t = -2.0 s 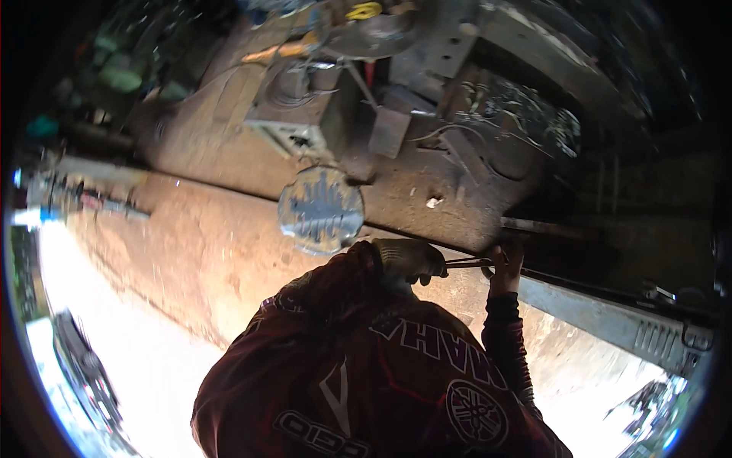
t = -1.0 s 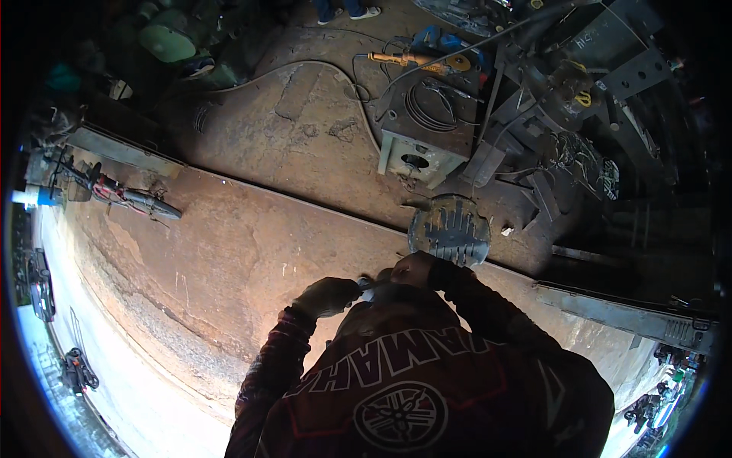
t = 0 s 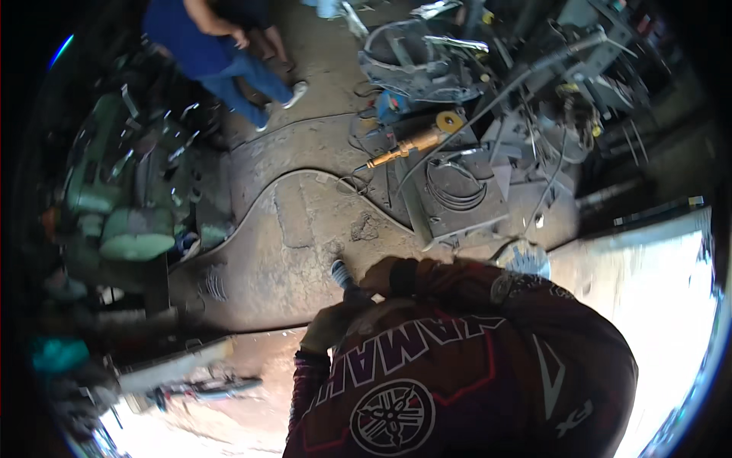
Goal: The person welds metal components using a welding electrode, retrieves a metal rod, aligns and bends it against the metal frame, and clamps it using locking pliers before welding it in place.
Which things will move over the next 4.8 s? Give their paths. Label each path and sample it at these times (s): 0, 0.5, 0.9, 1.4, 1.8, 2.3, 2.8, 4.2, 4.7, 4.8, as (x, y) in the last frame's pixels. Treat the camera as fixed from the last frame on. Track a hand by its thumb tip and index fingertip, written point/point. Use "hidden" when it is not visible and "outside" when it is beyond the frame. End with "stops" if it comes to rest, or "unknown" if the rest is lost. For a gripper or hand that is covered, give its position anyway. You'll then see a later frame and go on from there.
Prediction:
thin metal rod: hidden (410, 205) (428, 244) (434, 268) (434, 250) (382, 113) (361, 96) (298, 138) (305, 128) (310, 125)
pair of straight metal rods: hidden (318, 202) (382, 113) (420, 79) (415, 80) (402, 74) stops
left hand: (353, 321)/(356, 309) (294, 223)/(299, 225) (359, 130)/(366, 127) (390, 90)/(401, 80) (388, 87)/(400, 83) (371, 80)/(384, 71) (339, 85)/(354, 86) (279, 147)/(282, 147) (291, 129)/(295, 135) (301, 113)/(307, 117)
right hand: (370, 296)/(370, 292) (416, 225)/(420, 222) (427, 267)/(427, 271) (429, 281)/(426, 285) (426, 262)/(423, 265) (384, 152)/(391, 154) (445, 86)/(468, 87) (489, 87)/(494, 92) (496, 83)/(501, 88) (494, 96)/(495, 102)

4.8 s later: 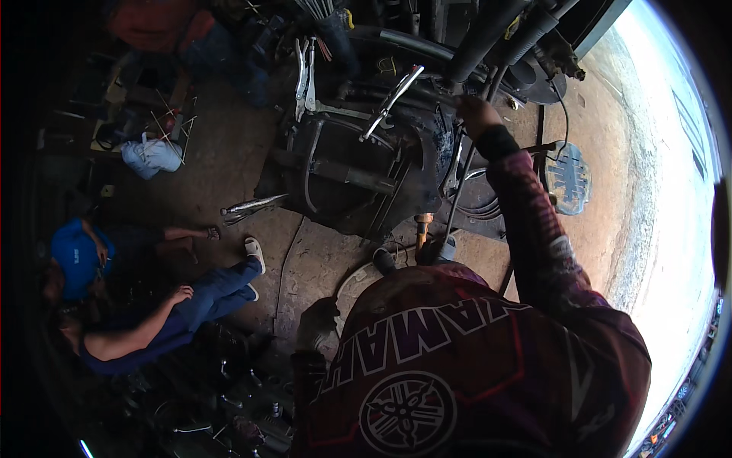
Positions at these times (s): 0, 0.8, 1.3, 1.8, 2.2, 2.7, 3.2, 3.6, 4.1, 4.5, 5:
thin metal rod: (344, 295) (428, 258) (416, 254) (420, 252) (455, 166) (440, 158) (427, 148) (429, 147) (432, 148) (431, 147) (436, 152)
short silver metal pipe: (450, 101) (437, 170) (404, 132) (443, 164) (481, 194) (473, 167) (457, 165) (458, 163) (465, 143) (465, 139) (481, 143)
left hand: (332, 304)/(337, 298) (411, 264)/(423, 256) (391, 279)/(396, 260) (387, 271)/(394, 254) (453, 202)/(466, 188) (460, 219)/(465, 204) (459, 203)/(462, 190) (457, 202)/(459, 191) (458, 204)/(460, 193) (458, 204)/(459, 193) (461, 210)/(461, 194)
right hand: (453, 100)/(452, 101) (455, 203)/(456, 186) (412, 158)/(414, 146) (457, 203)/(459, 194) (477, 230)/(479, 229) (475, 195)/(481, 199) (464, 184)/(472, 187) (464, 181)/(472, 181) (466, 169)/(465, 174) (466, 168)/(466, 174) (473, 172)/(477, 178)

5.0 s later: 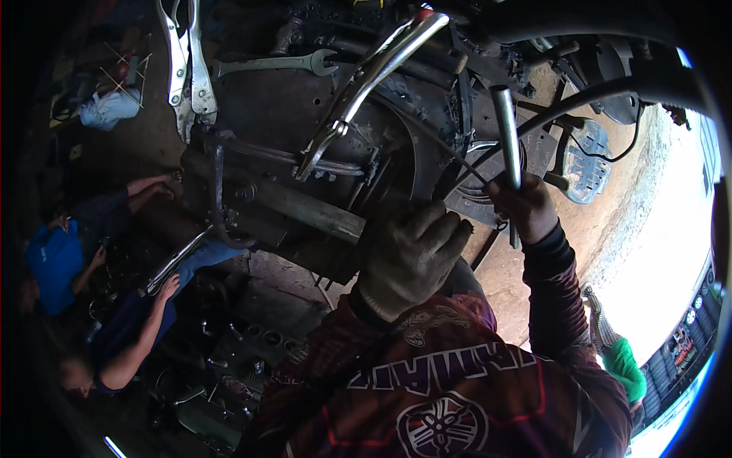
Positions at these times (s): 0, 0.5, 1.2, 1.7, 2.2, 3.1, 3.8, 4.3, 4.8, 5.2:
thin metal rod: (437, 140) (448, 144) (510, 176) hidden hidden hidden (519, 188) (522, 189) (520, 190) (500, 172)
short silver metal pipe: (509, 143) (522, 149) (554, 158) (553, 170) (551, 169) (548, 168) (550, 165) (551, 163) (549, 162) (534, 160)
left hand: (457, 250)/(463, 228) (457, 252)/(463, 234) (462, 261)/(470, 240) (468, 271)/(476, 247) (462, 270)/(475, 243) (468, 268)/(474, 250) (464, 265)/(472, 244) (463, 264)/(475, 244) (466, 268)/(475, 246) (461, 260)/(464, 245)
right hand: (488, 188)/(491, 194) (495, 189)/(498, 194) (520, 187)/(523, 195) (523, 199)/(523, 205) (522, 203)/(525, 207) (521, 201)/(521, 205) (519, 199)/(523, 201) (522, 199)/(525, 202) (520, 199)/(521, 203) (509, 188)/(513, 193)

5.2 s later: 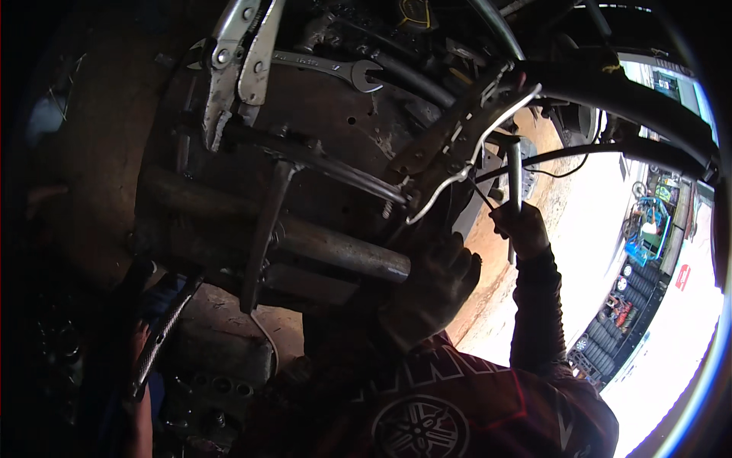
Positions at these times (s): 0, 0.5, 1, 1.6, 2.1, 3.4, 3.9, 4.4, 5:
thin metal rod: (482, 195) (477, 191) (471, 188) (464, 181) (466, 182) (440, 186) (443, 195) (434, 201) (445, 201)
short silver metal pipe: (514, 183) (479, 149) (500, 207) (479, 209) (475, 218) (435, 232) (436, 243) (421, 246) (438, 250)
left hand: (469, 279)/(473, 264) (482, 218)/(488, 187) (439, 182)/(454, 159) (418, 176)/(456, 156) (424, 172)/(453, 159) (415, 165)/(425, 167) (421, 165)/(430, 169) (422, 166)/(426, 174) (425, 174)/(436, 178)
right hand: (493, 208)/(493, 213) (467, 202)/(462, 190) (514, 228)/(497, 230) (493, 237)/(488, 231) (482, 245)/(468, 249) (432, 265)/(427, 254) (436, 274)/(419, 267) (409, 278)/(403, 273) (444, 277)/(426, 274)

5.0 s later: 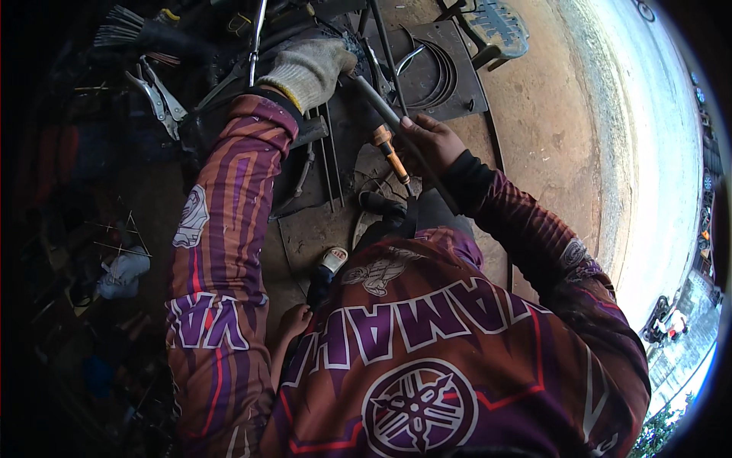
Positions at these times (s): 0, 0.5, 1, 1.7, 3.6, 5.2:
short silver metal pipe: (381, 105) (379, 99) (371, 110) (367, 115) (365, 115) (450, 96)
left hand: (325, 74)/(343, 70) (325, 73)/(341, 67) (325, 72)/(342, 71) (328, 72)/(346, 71) (342, 72)/(351, 71) (374, 77)/(356, 76)
right hand: (404, 119)/(400, 130) (394, 126)/(404, 122) (377, 138)/(383, 140) (367, 138)/(374, 139) (363, 138)/(371, 129) (458, 122)/(463, 120)

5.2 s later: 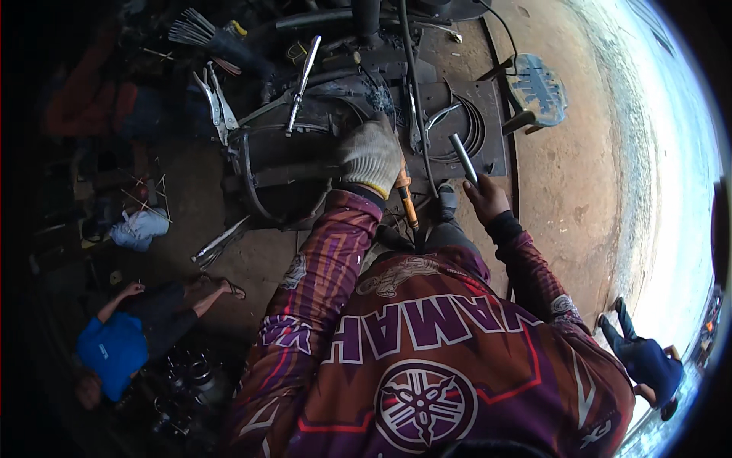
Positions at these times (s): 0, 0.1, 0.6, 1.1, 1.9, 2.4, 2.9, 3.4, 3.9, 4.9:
thin metal rod: hidden hidden hidden hidden (394, 165) (350, 198) (304, 235) (268, 226) (233, 218) (268, 217)
short silver metal pipe: (464, 160) (468, 151) (434, 121) hidden hidden hidden hidden hidden hidden hidden
left hand: (393, 133)/(379, 128) (389, 132)/(375, 128) (403, 145)/(395, 137) (385, 216)/(378, 201) (383, 197)/(383, 186) (329, 264)/(334, 231) (326, 267)/(326, 271) (306, 279)/(307, 269) (215, 198)/(224, 200) (248, 189)/(261, 199)
right hand: (465, 186)/(472, 184) (467, 174)/(475, 176) (450, 139)/(447, 135) (338, 89)/(338, 89) (411, 164)/(395, 146) (376, 234)/(372, 227) (353, 279)/(351, 268) (351, 270)/(349, 261) (316, 248)/(333, 225) (314, 261)/(325, 253)

